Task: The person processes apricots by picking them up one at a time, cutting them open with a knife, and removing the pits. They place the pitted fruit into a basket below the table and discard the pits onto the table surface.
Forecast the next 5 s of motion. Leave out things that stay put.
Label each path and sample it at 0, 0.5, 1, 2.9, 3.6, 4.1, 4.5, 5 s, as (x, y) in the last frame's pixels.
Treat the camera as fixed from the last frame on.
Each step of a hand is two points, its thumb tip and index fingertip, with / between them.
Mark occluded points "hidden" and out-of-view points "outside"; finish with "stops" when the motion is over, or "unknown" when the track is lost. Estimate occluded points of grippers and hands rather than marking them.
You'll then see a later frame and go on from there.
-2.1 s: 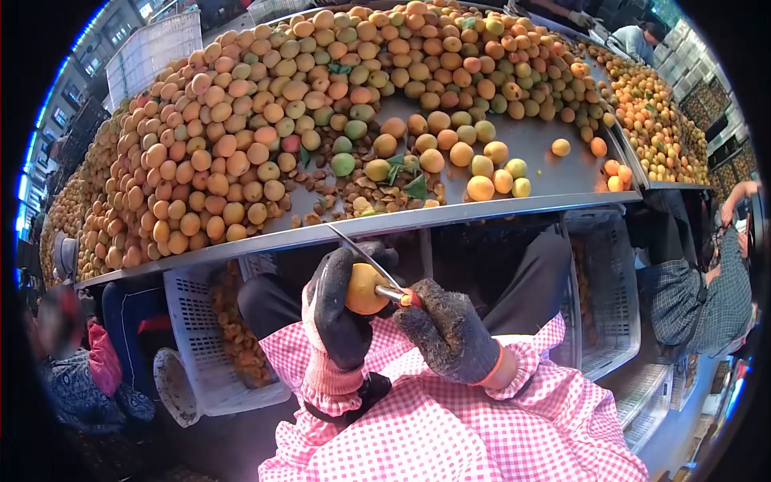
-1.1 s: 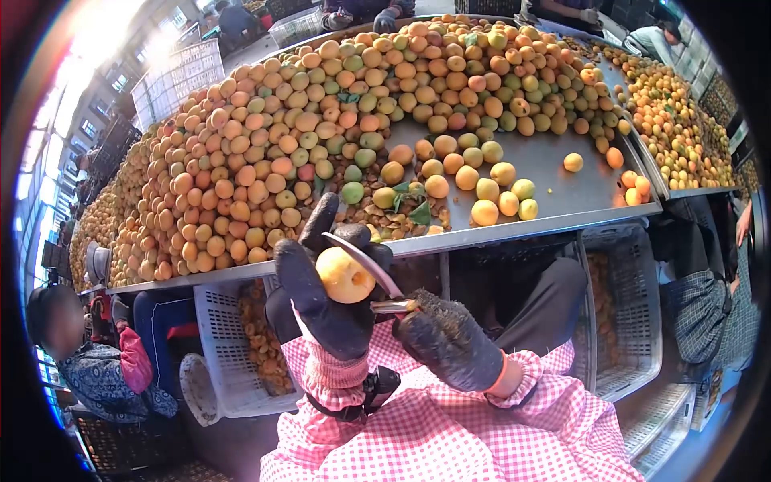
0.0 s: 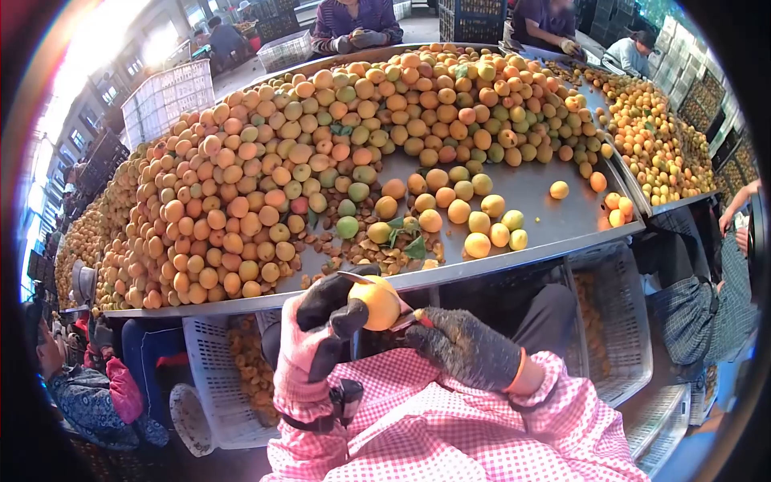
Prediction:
red-handled curved pitting knife: (407, 315) (402, 329) (376, 254) (414, 160) (426, 217) (420, 198) (395, 237) (373, 250)
yellow-orange apricot: (373, 302) (363, 325) (345, 233) (354, 204) (344, 202) (359, 203) (360, 187) (343, 200)
left hand: (360, 313)/(359, 281) (369, 350)/(370, 292) (321, 226)/(347, 221) (344, 193)/(355, 191) (336, 192)/(348, 196) (354, 196)/(356, 201) (339, 187)/(351, 202) (327, 186)/(345, 201)
right hand: (414, 333)/(405, 325) (411, 353)/(400, 343) (381, 274)/(378, 264) (399, 175)/(398, 180) (394, 236)/(394, 203) (387, 203)/(387, 203) (369, 232)/(367, 222) (362, 251)/(355, 214)

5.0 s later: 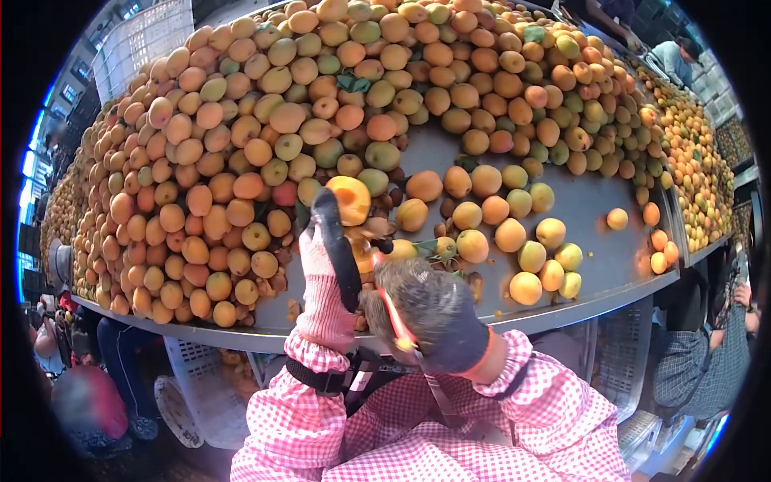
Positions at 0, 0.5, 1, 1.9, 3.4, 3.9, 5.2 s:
red-handled curved pitting knife: (404, 337) (598, 235) (604, 237) (466, 433) outside (477, 468) (408, 393)
yellow-orange apricot: (351, 217) (206, 337) hidden hidden hidden hidden hidden
orange apricot: (424, 187) (424, 187) (424, 187) (424, 462) outside outside (360, 400)
left hand: (325, 198)/(353, 212) (167, 319)/(198, 293) (414, 212)/(399, 161) (433, 453)/(414, 396) outside/(380, 434) outside/(452, 457) (386, 387)/(376, 343)
right hand: (382, 327)/(376, 273) (573, 217)/(561, 222) (570, 240)/(573, 232) (468, 461)/(464, 441) outside outside/(482, 472) (427, 420)/(443, 393)

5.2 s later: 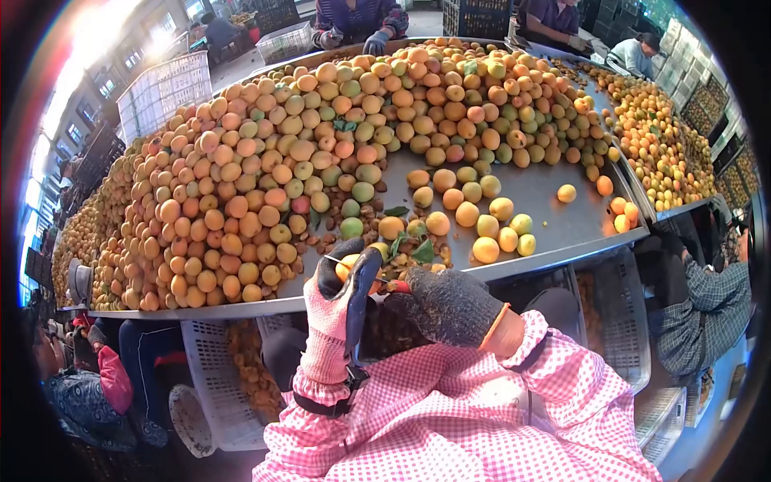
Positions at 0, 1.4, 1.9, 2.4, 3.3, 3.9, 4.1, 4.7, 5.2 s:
red-handled curved pitting knife: (385, 284) (358, 218) (356, 216) (370, 213) (364, 219) (391, 185) (379, 187) (399, 178) (396, 177)
orange apricot: (351, 269) (335, 210) (336, 217) (342, 200) (336, 207) (344, 208) (367, 210) stops
left hand: (366, 257)/(361, 242) (338, 199)/(342, 199) (350, 242)/(339, 201) (342, 204)/(342, 186) (349, 199)/(350, 200) (339, 203)/(347, 200) (362, 201)/(367, 195) (384, 216)/(373, 186) (378, 216)/(373, 192)
right hand: (401, 306)/(412, 290) (362, 229)/(367, 223) (356, 229)/(370, 223) (371, 230)/(391, 219) (370, 228)/(382, 219) (373, 219)/(382, 189) (373, 212)/(381, 196) (382, 205)/(384, 200) (384, 198)/(384, 204)

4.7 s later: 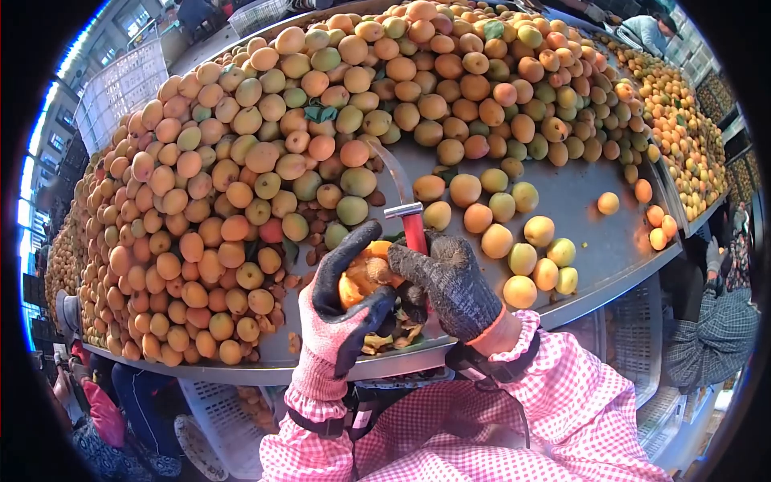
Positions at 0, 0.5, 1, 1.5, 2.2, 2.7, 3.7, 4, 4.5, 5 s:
red-handled curved pitting knife: (410, 219) (405, 225) (402, 224) (414, 225) (413, 250) (436, 227) (446, 238) (518, 217) (533, 202) (549, 254)
orange apricot: (367, 276) (360, 282) (368, 282) (382, 270) (380, 283) (392, 278) (372, 341) (225, 417) hidden hidden
yellow-orange apricot: (394, 264) (394, 264) (394, 264) (394, 264) (394, 264) (394, 264) (394, 264) (394, 264) (387, 244) (383, 336)
left hand: (389, 297)/(368, 236) (380, 299)/(369, 246) (396, 301)/(374, 249) (391, 296)/(369, 228) (378, 281)/(360, 255) (399, 296)/(387, 262) (381, 352)/(368, 322) (229, 415)/(224, 398) (403, 263)/(377, 247) (401, 366)/(371, 301)
right hand: (385, 273)/(386, 257) (389, 272)/(388, 270) (388, 280)/(391, 272) (386, 263)/(404, 253) (390, 283)/(403, 258) (407, 262)/(411, 261) (438, 274)/(446, 261) (511, 250)/(510, 239) (526, 221)/(527, 214) (531, 300)/(534, 266)

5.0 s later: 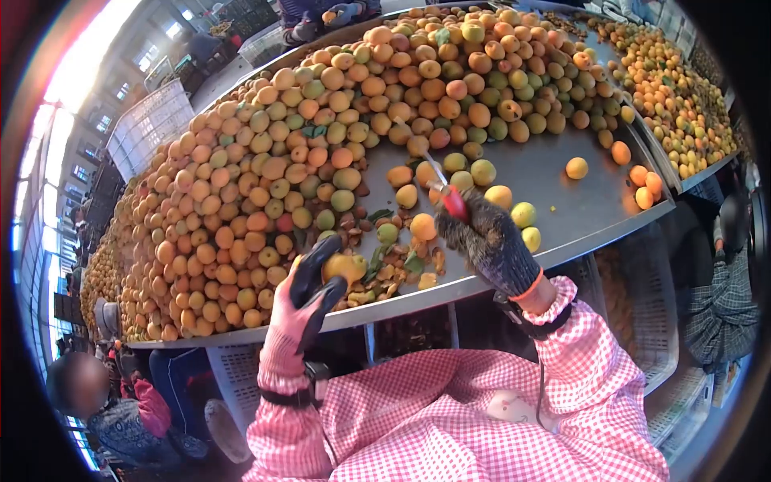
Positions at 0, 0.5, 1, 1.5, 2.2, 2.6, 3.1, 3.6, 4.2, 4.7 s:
red-handled curved pitting knife: (448, 195) (385, 414) (358, 428) (383, 424) (429, 410) (430, 402) (423, 394) (418, 350) (344, 257) hidden
yellow-orange apricot: (341, 270) (344, 427) (323, 443) (316, 427) (394, 431) (391, 412) (380, 404) (376, 376) (310, 244) (310, 200)
left hand: (346, 285)/(331, 245) (295, 401)/(353, 382) (274, 423)/(326, 397) (272, 412)/(292, 359) (330, 414)/(338, 346) (354, 426)/(375, 370) (365, 421)/(373, 351) (384, 388)/(353, 318) (310, 252)/(308, 242) (306, 213)/(308, 210)
right hand: (438, 231)/(440, 207) (386, 441)/(393, 423) (368, 441)/(385, 438) (379, 467)/(372, 440) (426, 434)/(440, 415) (419, 436)/(442, 417) (408, 427)/(430, 374) (427, 387)/(423, 352) (367, 301)/(378, 291) (344, 264)/(350, 261)

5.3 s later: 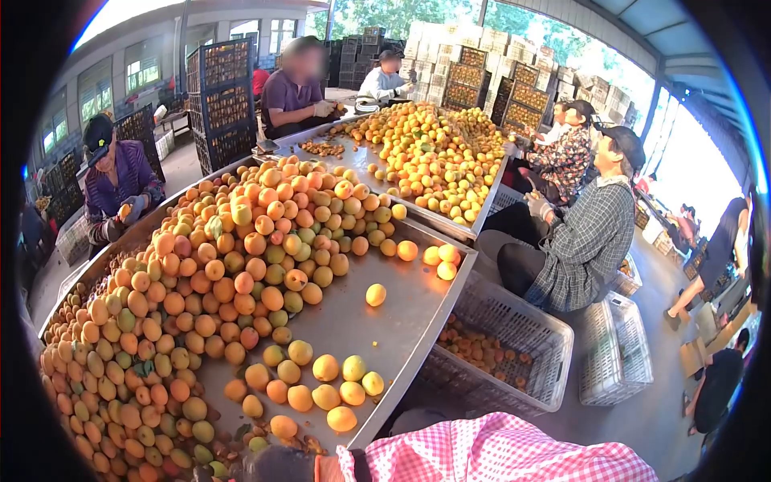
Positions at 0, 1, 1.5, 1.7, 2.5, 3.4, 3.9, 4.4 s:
red-handled curved pitting knife: hidden (230, 456) (217, 446) (216, 436) (279, 449) (255, 422) (258, 477) (259, 456)
yellow-orange apricot: hidden outside (221, 477) (223, 475) (227, 474) outside (231, 473) (238, 471)
right hand: outside outside/(226, 463) (214, 472)/(213, 461) (213, 457)/(220, 460) (258, 460)/(249, 447) (243, 432)/(243, 431) (248, 478)/(238, 465) (239, 465)/(239, 462)

